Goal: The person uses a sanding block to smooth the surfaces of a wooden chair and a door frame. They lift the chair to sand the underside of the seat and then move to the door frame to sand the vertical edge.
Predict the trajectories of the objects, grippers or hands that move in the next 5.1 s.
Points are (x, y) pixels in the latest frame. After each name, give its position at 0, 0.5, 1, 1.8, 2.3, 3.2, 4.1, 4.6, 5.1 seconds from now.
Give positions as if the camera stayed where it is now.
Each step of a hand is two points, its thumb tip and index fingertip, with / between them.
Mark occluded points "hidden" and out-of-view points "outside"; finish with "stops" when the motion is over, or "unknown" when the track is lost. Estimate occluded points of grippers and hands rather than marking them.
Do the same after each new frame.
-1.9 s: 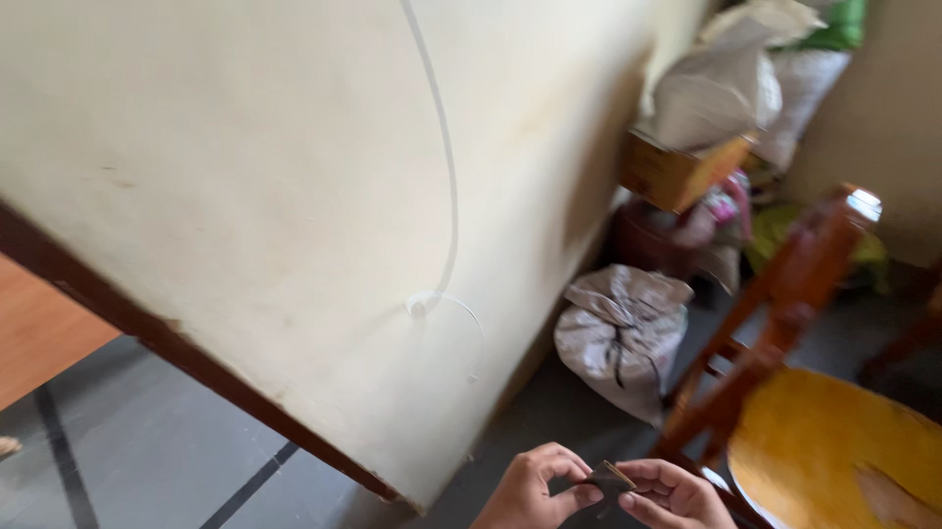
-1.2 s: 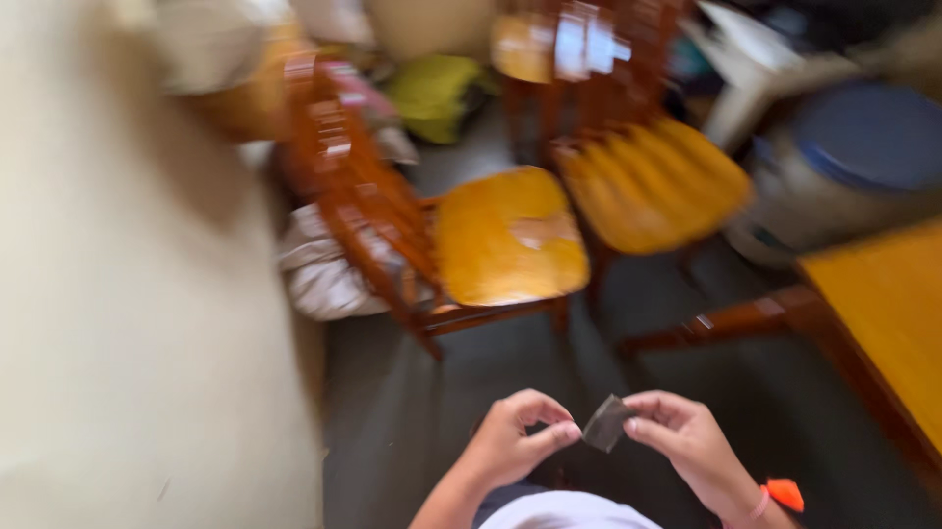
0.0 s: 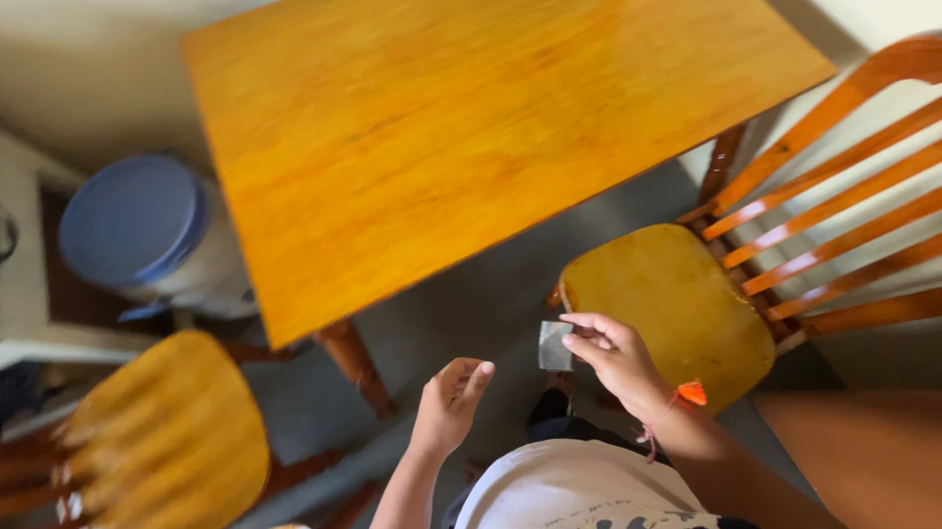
small dark folded sandpaper: (555, 347) (657, 254) (724, 239) (777, 180) (757, 188) (759, 194) (775, 197) (783, 196) (787, 195)
left hand: (490, 367)/(485, 372) (637, 264)/(627, 264) (705, 233)/(697, 244) (794, 155)/(791, 147) (764, 99)/(761, 112) (801, 154)/(759, 153) (785, 159)/(743, 178) (780, 155)/(738, 185) (779, 185)/(722, 199)
right hand: (569, 340)/(561, 320) (683, 260)/(674, 251) (752, 251)/(742, 242) (796, 210)/(806, 184) (791, 201)/(802, 177) (774, 217)/(800, 184) (795, 217)/(817, 193) (801, 221)/(823, 199) (808, 217)/(827, 195)

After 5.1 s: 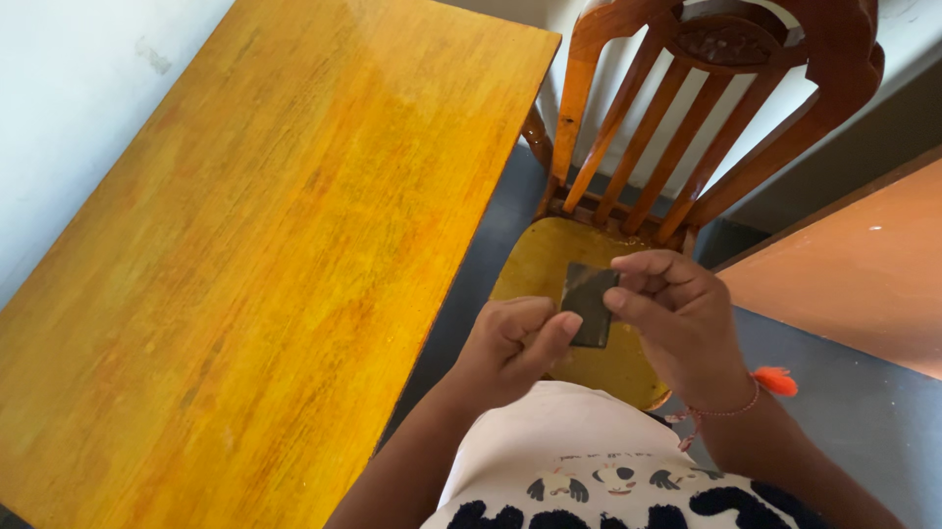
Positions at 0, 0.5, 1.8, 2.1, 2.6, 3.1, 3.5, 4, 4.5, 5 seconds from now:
small dark folded sandpaper: (589, 304) (577, 295) (590, 280) (551, 302) (555, 305) (557, 283) (556, 280) (563, 287) (536, 332) (558, 361)
left hand: (573, 321)/(538, 353) (571, 319)/(544, 355) (584, 339)/(533, 276) (586, 325)/(572, 292) (551, 306)/(554, 283) (551, 312)/(542, 323) (557, 324)/(547, 332) (563, 340)/(534, 282) (513, 323)/(546, 311) (549, 354)/(571, 338)
right hand: (619, 300)/(620, 269) (612, 301)/(612, 270) (608, 305)/(610, 292) (587, 321)/(580, 323) (583, 329)/(577, 325) (593, 324)/(580, 317) (589, 319)/(581, 312) (576, 309)/(586, 298) (560, 409)/(557, 281) (556, 430)/(539, 324)

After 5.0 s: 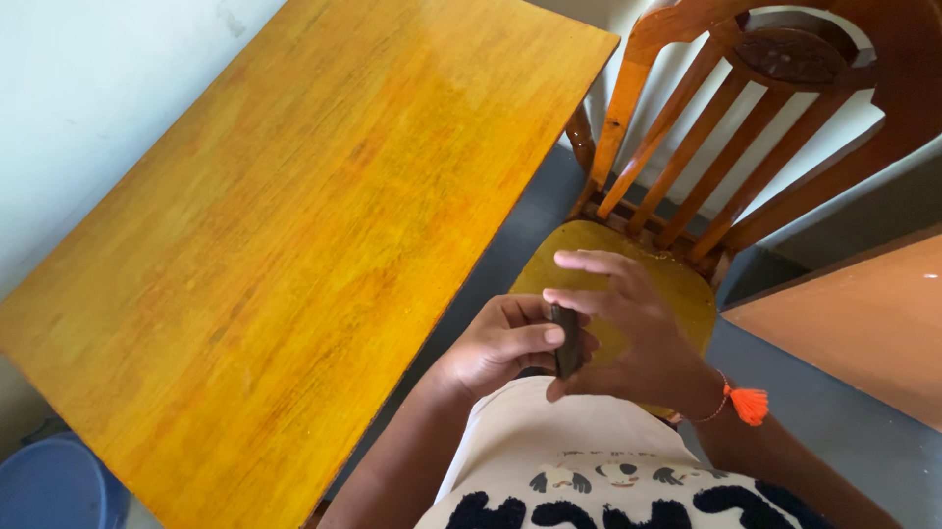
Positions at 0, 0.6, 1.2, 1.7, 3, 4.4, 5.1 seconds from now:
small dark folded sandpaper: (565, 338) (576, 350) (521, 407) (415, 469) (266, 446) (657, 195) (618, 248)
wooden chair with smooth yellow seat: (651, 234) (651, 234) (651, 234) (651, 234) (651, 234) (698, 196) (697, 196)
left hand: (556, 329)/(582, 321) (566, 339)/(592, 333) (513, 399)/(531, 384) (408, 447)/(444, 442) (258, 456)/(258, 452) (652, 202)/(643, 217) (611, 250)/(606, 269)
right hand: (553, 403)/(551, 298) (575, 408)/(570, 307) (525, 436)/(495, 379) (409, 444)/(394, 434) (274, 442)/(277, 433) outside outside

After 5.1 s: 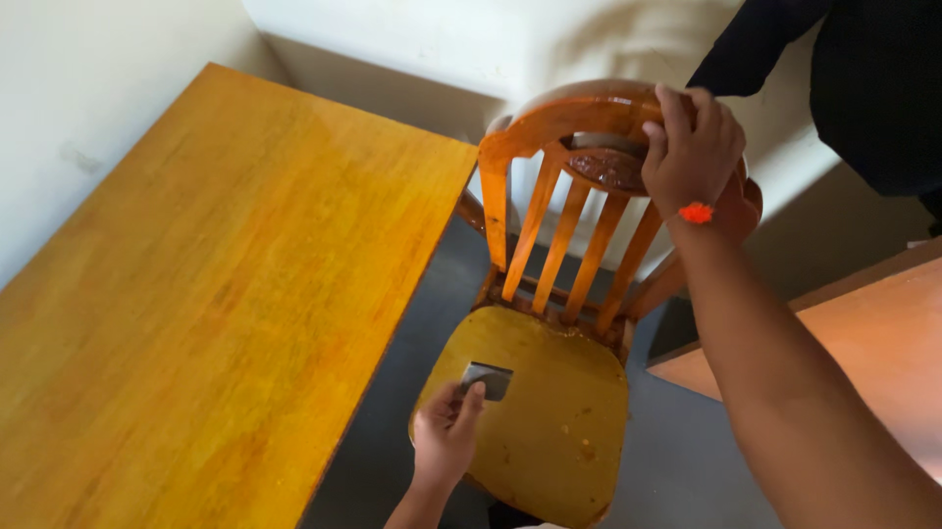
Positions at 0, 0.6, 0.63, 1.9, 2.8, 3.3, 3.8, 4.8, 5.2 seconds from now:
small dark folded sandpaper: (487, 381) (464, 460) (463, 463) (622, 441) (680, 430) outside outside (359, 382) (332, 351)
wooden chair with smooth yellow seat: (556, 312) (554, 321) (553, 319) (549, 318) (558, 379) (513, 413) (510, 459) (490, 298) (476, 280)
left hand: (479, 386)/(480, 405) (455, 467)/(458, 476) (453, 471)/(457, 478) (622, 442)/(614, 460) (774, 429)/(695, 432) outside outside (420, 357)/(374, 378) (386, 327)/(348, 351)
right hand: (654, 124)/(664, 95) (659, 121)/(671, 111) (660, 120)/(671, 108) (721, 180)/(705, 178) (752, 437)/(723, 418) (661, 251)/(647, 253) (646, 275)/(616, 285) (539, 111)/(526, 117) (487, 102)/(479, 110)

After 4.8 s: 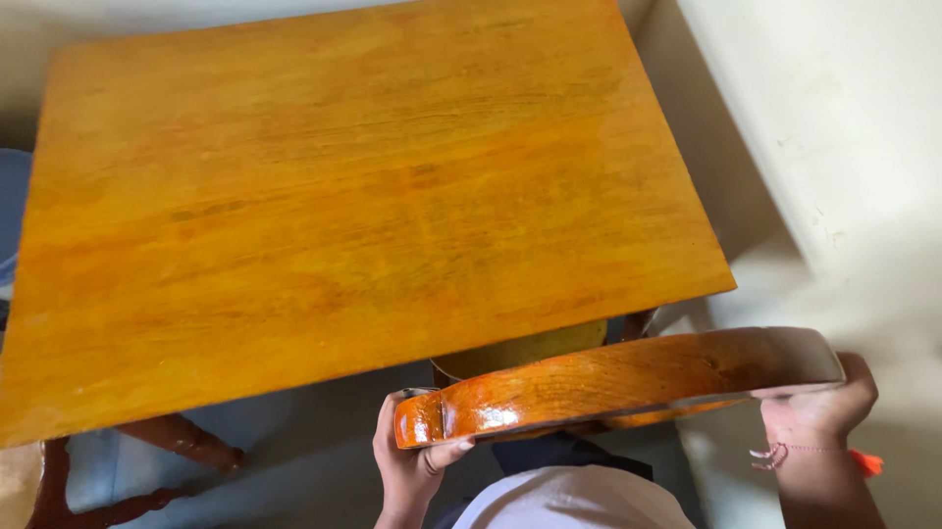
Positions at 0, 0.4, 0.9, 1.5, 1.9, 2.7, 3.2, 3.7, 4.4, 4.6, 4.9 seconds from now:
small dark folded sandpaper: (417, 392) (427, 340) (430, 358) (441, 388) (444, 398) (451, 396) (503, 402) (470, 417) (523, 398) (504, 394) (454, 389)
wooden chair with smooth yellow seat: (574, 379) (582, 352) (582, 372) (586, 400) (576, 395) (559, 380) (573, 376) (576, 383) (567, 378) (561, 378) (549, 377)
left hand: (473, 441)/(429, 397) (479, 380)/(437, 349) (479, 401)/(440, 368) (472, 413)/(450, 398) (476, 428)/(455, 407) (531, 473)/(459, 407) (561, 459)/(506, 402) (551, 478)/(479, 418) (589, 464)/(526, 400) (572, 464)/(506, 398) (470, 442)/(450, 388)
right hand: (834, 358)/(813, 346) (793, 282)/(775, 280) (782, 292)/(759, 294) (767, 348)/(765, 324) (780, 335)/(764, 337) (566, 460)/(553, 427) (546, 520)/(541, 441) (674, 464)/(673, 417) (717, 467)/(700, 403) (805, 376)/(766, 335) (813, 336)/(750, 341)

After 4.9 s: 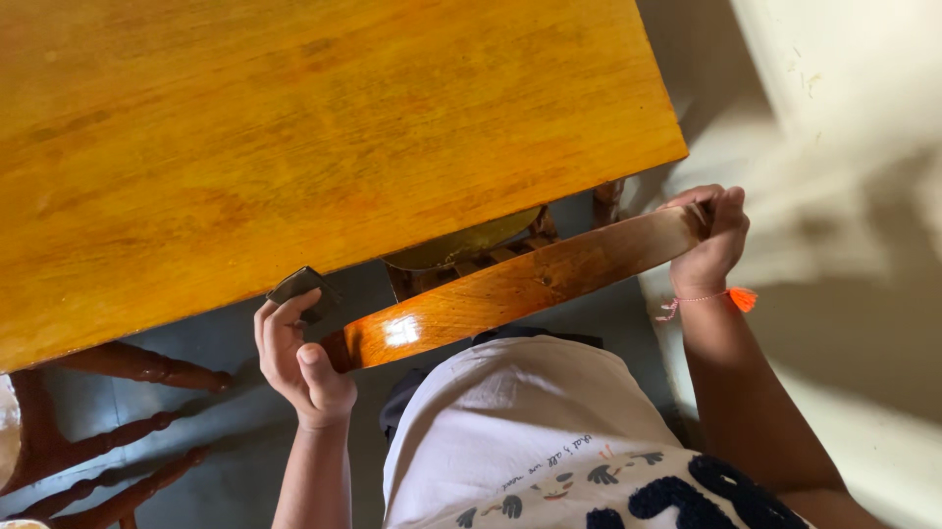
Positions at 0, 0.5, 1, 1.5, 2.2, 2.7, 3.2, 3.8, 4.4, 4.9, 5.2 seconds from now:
small dark folded sandpaper: (302, 292) (283, 315) outside outside outside outside outside outside outside outside outside
wooden chair with smooth yellow seat: (500, 275) (530, 243) (418, 255) stops
left hand: (308, 349)/(313, 293) (284, 350)/(286, 303) outside outside outside outside outside outside outside outside outside
right hand: (747, 194)/(680, 209) (738, 189)/(699, 197) (561, 357)/(592, 318) outside outside outside outside outside outside outside outside

